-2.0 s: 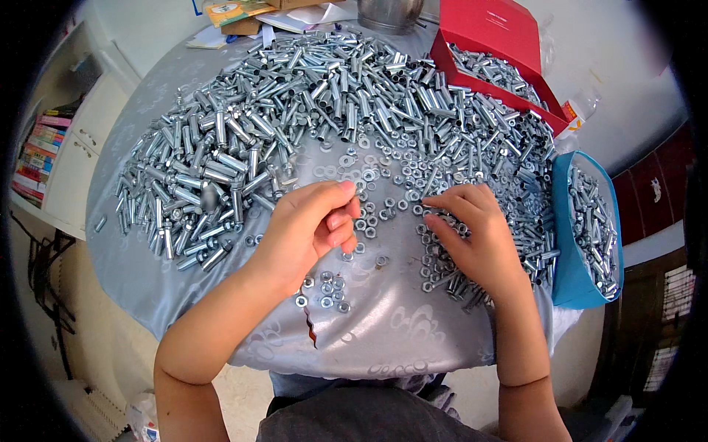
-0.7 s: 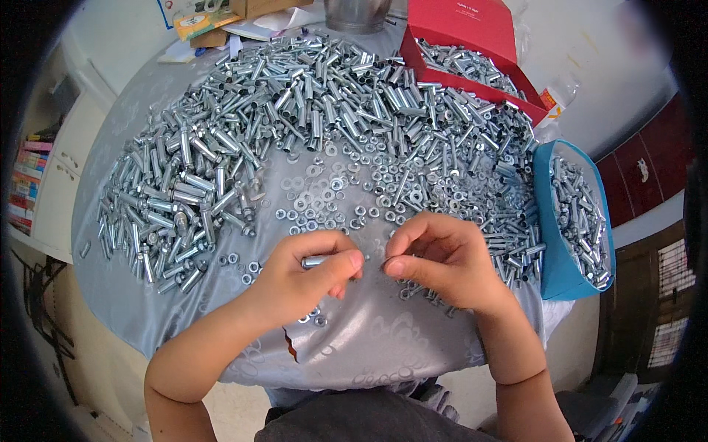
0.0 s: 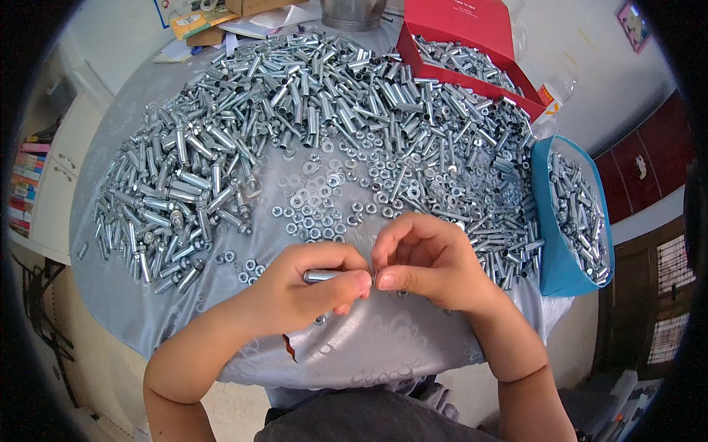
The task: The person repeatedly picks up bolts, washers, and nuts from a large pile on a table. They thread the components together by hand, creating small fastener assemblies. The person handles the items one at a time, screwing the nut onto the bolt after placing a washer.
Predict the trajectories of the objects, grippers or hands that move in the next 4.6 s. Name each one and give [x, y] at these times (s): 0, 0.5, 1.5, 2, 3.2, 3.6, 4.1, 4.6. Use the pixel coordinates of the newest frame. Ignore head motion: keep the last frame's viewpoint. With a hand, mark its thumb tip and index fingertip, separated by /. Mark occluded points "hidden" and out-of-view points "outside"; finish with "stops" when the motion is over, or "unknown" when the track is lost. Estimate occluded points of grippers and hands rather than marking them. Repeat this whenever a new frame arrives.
silver bolt with sleeve: [331, 276] [327, 263] [307, 247] [322, 253] [314, 255] [300, 249] [296, 243] [291, 237]
left hand: [364, 279]/[361, 294] [363, 263]/[360, 278] [347, 236]/[345, 258] [360, 251]/[353, 266] [356, 251]/[353, 271] [345, 238]/[345, 264] [328, 210]/[329, 244] [338, 217]/[340, 249]
right hand: [381, 279]/[382, 262] [374, 274]/[373, 258] [367, 274]/[366, 261] [376, 260]/[377, 249] [394, 256]/[394, 235] [412, 234]/[410, 218] [377, 235]/[370, 209] [371, 234]/[372, 215]

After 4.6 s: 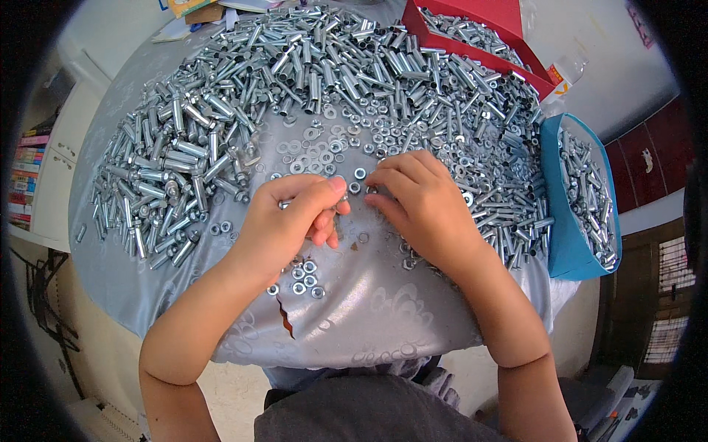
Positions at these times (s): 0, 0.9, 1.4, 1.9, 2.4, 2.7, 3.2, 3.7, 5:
silver bolt with sleeve: [290, 203] [312, 215] [325, 230] [328, 232] [327, 228] [329, 231] [328, 238] [334, 232] [333, 244]
flat silver washer: hidden [343, 216] [352, 231] [354, 234] [352, 228] [355, 230] [354, 241] [355, 234] [359, 243]
small lock washer: hidden [347, 216] [357, 232] [359, 235] [356, 228] [358, 230] [357, 241] [359, 234] [363, 243]
silver hex nut: [371, 190] [353, 216] [364, 232] [367, 235] [363, 227] [365, 230] [365, 241] [364, 235] [370, 245]
left hand: [340, 181]/[342, 217] [341, 187]/[345, 225] [341, 194]/[315, 246] [342, 202]/[318, 251] [343, 200]/[319, 250] [344, 206]/[321, 253] [347, 217]/[331, 253] [335, 202]/[317, 252] [351, 219]/[328, 251]
right hand: [375, 203]/[377, 182] [360, 234]/[361, 203] [363, 240]/[372, 229] [366, 249]/[372, 215] [371, 246]/[373, 220] [371, 253]/[373, 222] [369, 259]/[373, 231] [366, 261]/[375, 233] [360, 264]/[378, 253]

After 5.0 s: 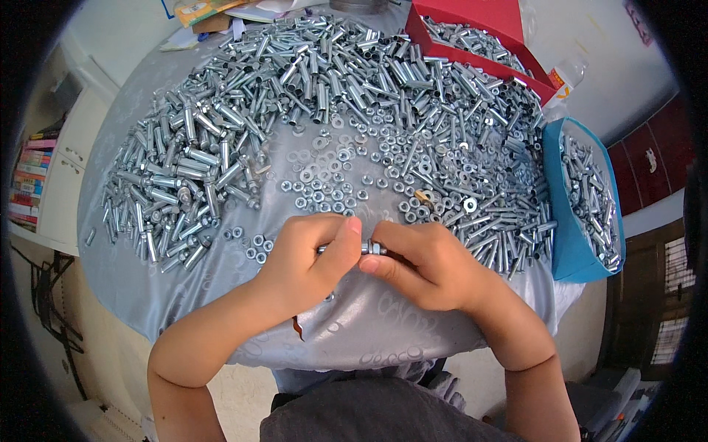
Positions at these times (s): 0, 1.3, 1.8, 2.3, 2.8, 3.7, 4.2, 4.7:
thin threaded bolt: hidden hidden hidden hidden hidden [361, 188] [361, 189] [377, 211]
silver metal sleeve: hidden hidden hidden hidden hidden hidden [515, 169] [406, 214]
left hand: [358, 225]/[337, 255] [263, 136]/[318, 175] [264, 145]/[295, 174] [287, 149]/[308, 181] [335, 186]/[340, 182] [339, 195]/[347, 217] [339, 196]/[349, 216] [355, 215]/[360, 226]
right hand: [367, 267]/[385, 257] [477, 149]/[448, 179] [490, 147]/[490, 143] [447, 161]/[446, 139] [449, 169]/[449, 155] [521, 179]/[511, 159] [511, 172]/[512, 163] [419, 222]/[412, 203]

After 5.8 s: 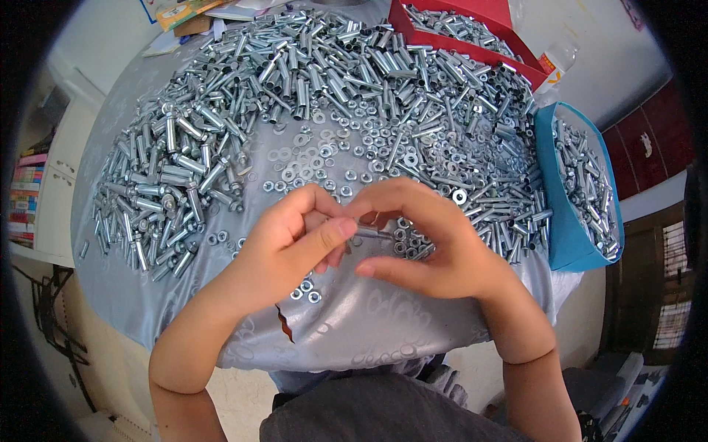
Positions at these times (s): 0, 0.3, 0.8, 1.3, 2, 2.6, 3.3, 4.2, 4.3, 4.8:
thin threaded bolt: [361, 231] [358, 227] [318, 195] [327, 200] [334, 210] [341, 218] [350, 227] [343, 218] [339, 215] [343, 224]
silver metal sleeve: [345, 229] [349, 227] [304, 200] [314, 202] [326, 210] [333, 218] [341, 227] [331, 220] [328, 216] [335, 225]
flat silver washer: hidden hidden hidden hidden [407, 200] [376, 236] [356, 227] [346, 218] [343, 215] [351, 224]
left hand: [348, 224]/[343, 226] [347, 215]/[341, 242] [289, 166]/[283, 232] [299, 169]/[294, 218] [315, 179]/[294, 234] unknown
right hand: [364, 249]/[362, 216] [375, 243]/[381, 223] [450, 173]/[454, 176] [459, 170]/[459, 159] [416, 210]/[417, 202] [385, 241]/[383, 231] [368, 240]/[363, 214] [368, 243]/[369, 228] [369, 240]/[371, 223] [377, 228]/[376, 211]

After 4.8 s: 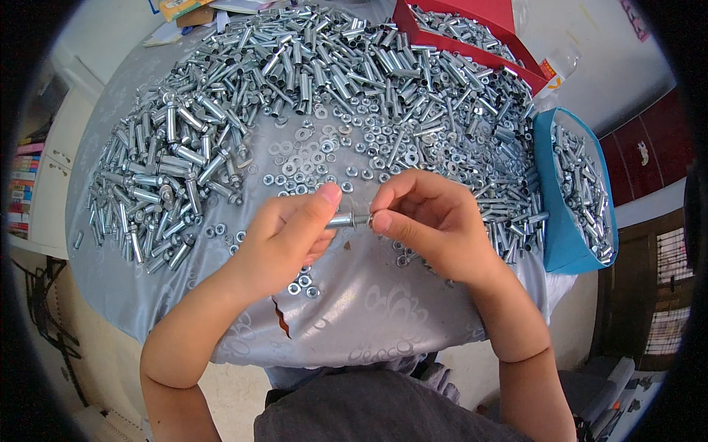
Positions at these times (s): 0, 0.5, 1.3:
right hand: [379, 224]/[378, 207] [374, 239]/[375, 218] [415, 230]/[419, 214]

